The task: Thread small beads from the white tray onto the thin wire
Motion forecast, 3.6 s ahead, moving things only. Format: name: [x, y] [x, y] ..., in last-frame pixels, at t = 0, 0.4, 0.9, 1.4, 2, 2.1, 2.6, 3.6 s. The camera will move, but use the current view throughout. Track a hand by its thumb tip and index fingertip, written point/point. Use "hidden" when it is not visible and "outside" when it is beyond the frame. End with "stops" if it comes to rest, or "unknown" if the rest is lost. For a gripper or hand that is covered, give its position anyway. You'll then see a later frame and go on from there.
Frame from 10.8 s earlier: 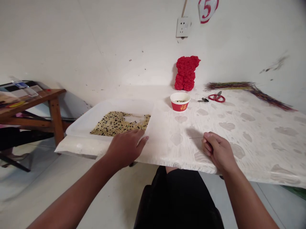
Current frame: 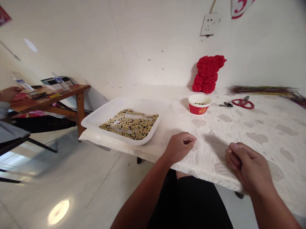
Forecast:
thin wire: [222, 145] [222, 145] [218, 145] [214, 146] [203, 139] stops
small beads: hidden [190, 140] [189, 139] [188, 137] [193, 136] [194, 136] [195, 137] [196, 139]
left hand: [193, 144]/[197, 142] [194, 144]/[197, 142] [194, 143]/[197, 141] [194, 141]/[194, 137] [195, 137]/[192, 133] [195, 137]/[193, 133] [196, 138]/[193, 134] [197, 140]/[195, 136]

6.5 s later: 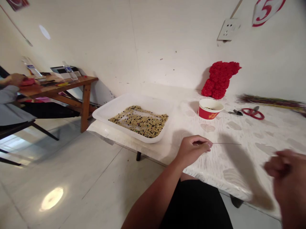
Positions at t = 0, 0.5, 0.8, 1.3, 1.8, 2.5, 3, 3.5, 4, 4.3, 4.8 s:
thin wire: [225, 144] [227, 142] [224, 142] [218, 141] [221, 147] stops

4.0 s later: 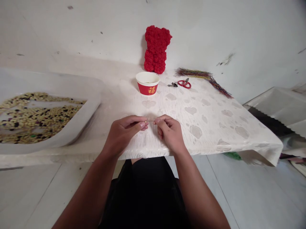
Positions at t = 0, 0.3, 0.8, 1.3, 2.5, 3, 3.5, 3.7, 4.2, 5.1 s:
right hand: [156, 119]/[155, 126] [156, 119]/[155, 126] [153, 121]/[152, 128] [151, 121]/[153, 131] [168, 51]/[167, 52] [167, 109]/[164, 115] [158, 116]/[155, 126] [156, 118]/[156, 128] [163, 113]/[162, 129] [159, 116]/[157, 125]

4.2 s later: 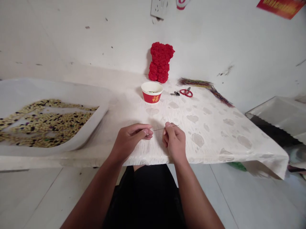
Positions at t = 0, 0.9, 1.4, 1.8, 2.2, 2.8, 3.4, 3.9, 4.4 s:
right hand: [167, 122]/[166, 136] [163, 124]/[161, 133] [162, 125]/[161, 134] [162, 125]/[160, 134] [162, 125]/[160, 134] [162, 125]/[161, 134] [159, 126]/[157, 135] [163, 127]/[163, 136] [184, 78]/[182, 85]

